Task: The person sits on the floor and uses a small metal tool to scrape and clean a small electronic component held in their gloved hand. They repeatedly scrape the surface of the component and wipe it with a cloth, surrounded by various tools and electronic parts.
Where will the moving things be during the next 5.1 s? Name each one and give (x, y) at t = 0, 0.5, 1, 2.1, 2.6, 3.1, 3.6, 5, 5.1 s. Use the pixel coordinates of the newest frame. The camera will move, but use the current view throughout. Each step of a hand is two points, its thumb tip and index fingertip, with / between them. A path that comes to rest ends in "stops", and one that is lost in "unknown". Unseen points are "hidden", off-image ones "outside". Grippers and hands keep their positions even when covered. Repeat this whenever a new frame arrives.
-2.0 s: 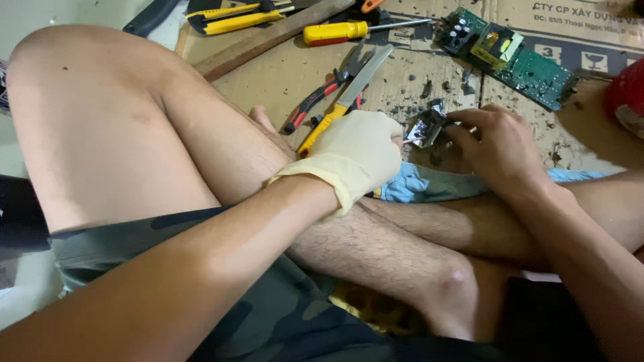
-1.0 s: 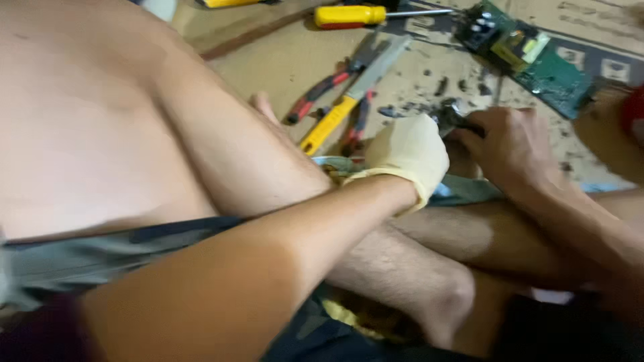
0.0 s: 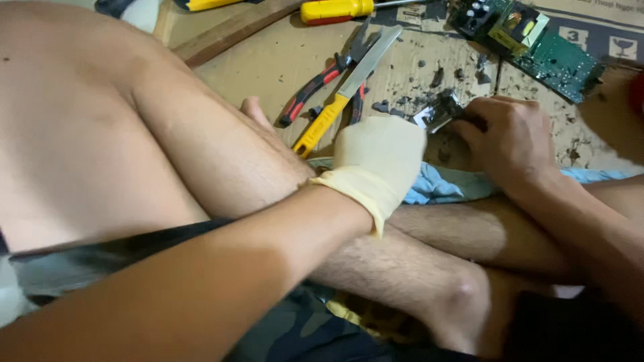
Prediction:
small metal heatsink component: (439, 113) (438, 116) (435, 114) (430, 118) (427, 124) stops
small thin screwdriver: (418, 134) (420, 125) (425, 131) hidden (405, 118) (397, 127) (404, 119) (405, 117) (403, 124)
left hand: (399, 142)/(405, 152) (395, 139)/(398, 146) (404, 131)/(395, 135) (404, 139)/(398, 141) (372, 98)/(401, 108) (378, 123)/(398, 126) (387, 117)/(399, 116) (375, 119)/(388, 126) (380, 123)/(389, 130)
right hand: (457, 123)/(462, 122) (459, 125)/(455, 102) (456, 124)/(455, 111) (451, 126)/(442, 114) stops

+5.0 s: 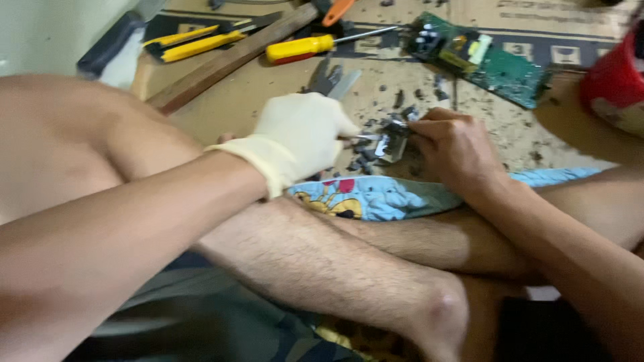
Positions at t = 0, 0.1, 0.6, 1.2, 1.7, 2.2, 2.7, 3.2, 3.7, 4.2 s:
small metal heatsink component: (392, 141) (391, 140) (391, 140) (389, 138) (390, 140) (389, 140) (420, 134) (396, 142) (395, 134) (391, 133)
small thin screwdriver: (364, 137) (363, 143) (365, 146) (365, 149) (368, 153) (368, 150) (369, 134) (374, 154) (373, 152) (376, 143)
left hand: (336, 141)/(350, 146) (342, 145)/(353, 150) (346, 149)/(356, 151) (354, 152)/(356, 151) (355, 151)/(356, 156) (354, 148)/(355, 156) (344, 140)/(355, 166) (354, 162)/(363, 178) (355, 156)/(358, 179) (361, 143)/(360, 163)
right hand: (412, 140)/(402, 129) (412, 139)/(401, 128) (410, 139)/(401, 128) (411, 138)/(401, 128) (412, 138)/(401, 126) (411, 140)/(402, 130) (420, 150)/(423, 143) (405, 139)/(401, 156) (392, 153)/(411, 143) (391, 147)/(400, 131)

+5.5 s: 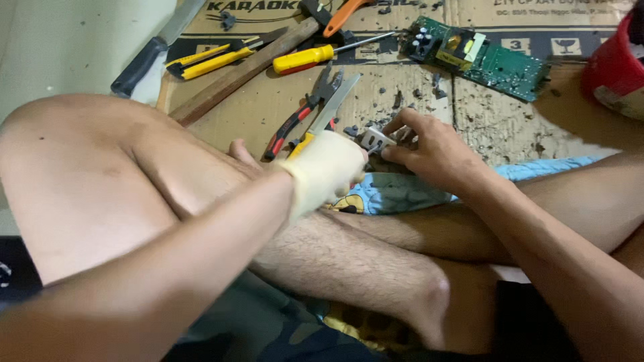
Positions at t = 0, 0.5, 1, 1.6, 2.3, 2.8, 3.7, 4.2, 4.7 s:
left hand: (366, 157)/(359, 169) (350, 172)/(347, 175) (365, 154)/(367, 165) (353, 150)/(357, 157) (343, 146)/(344, 152) (346, 145)/(352, 160) (354, 157)/(371, 166) (353, 160)/(361, 166) (355, 155)/(362, 161)

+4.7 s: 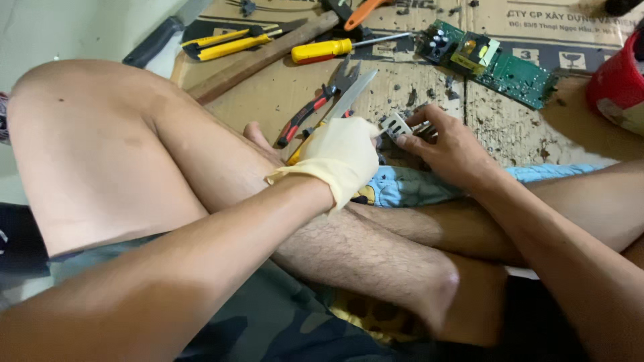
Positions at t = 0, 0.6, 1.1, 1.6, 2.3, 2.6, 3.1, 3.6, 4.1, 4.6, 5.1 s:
left hand: (374, 143)/(378, 151) (364, 152)/(365, 160) (364, 148)/(367, 155) (360, 149)/(364, 156) (365, 146)/(368, 158) (364, 147)/(367, 159) (368, 150)/(371, 155) (365, 145)/(369, 155) (362, 147)/(365, 155) (364, 145)/(371, 154) (359, 147)/(369, 155)

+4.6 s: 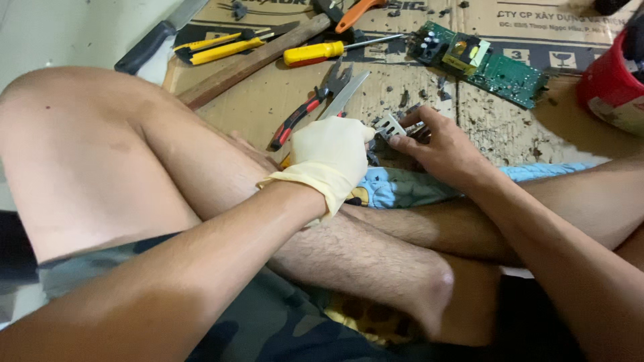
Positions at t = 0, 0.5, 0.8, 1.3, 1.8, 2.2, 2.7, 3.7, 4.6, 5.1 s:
small metal heatsink component: (390, 128) (391, 127) (391, 126) (390, 126) (390, 127) (391, 127) (396, 128) (402, 130) (395, 122) (415, 127)
small thin screwdriver: (376, 134) (373, 135) (377, 133) (374, 135) (371, 135) (376, 137) (371, 137) (389, 130) (377, 111) (388, 125)
left hand: (357, 144)/(364, 153) (352, 146)/(362, 154) (360, 141)/(365, 155) (365, 141)/(365, 149) (362, 140)/(369, 141) (366, 143)/(372, 142) (361, 146)/(365, 149) (382, 133)/(382, 143) (365, 128)/(383, 136) (374, 135)/(387, 140)
right hand: (390, 138)/(399, 122) (391, 137)/(401, 121) (391, 138)/(401, 122) (392, 138)/(401, 122) (392, 138)/(403, 121) (392, 137)/(402, 122) (396, 138)/(406, 127) (401, 139)/(408, 132) (405, 140)/(412, 121) (438, 116)/(422, 130)

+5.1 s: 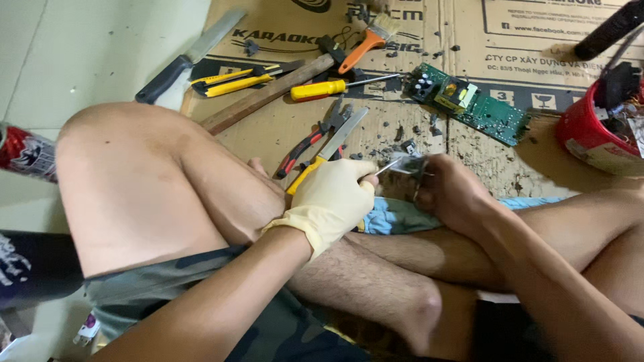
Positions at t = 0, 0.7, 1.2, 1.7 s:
left hand: (371, 179)/(383, 181) (370, 166)/(376, 177) (370, 168)/(369, 185) (363, 174)/(366, 185)
right hand: (429, 157)/(415, 167) (408, 170)/(404, 164) (408, 173)/(407, 162) (414, 167)/(409, 159)

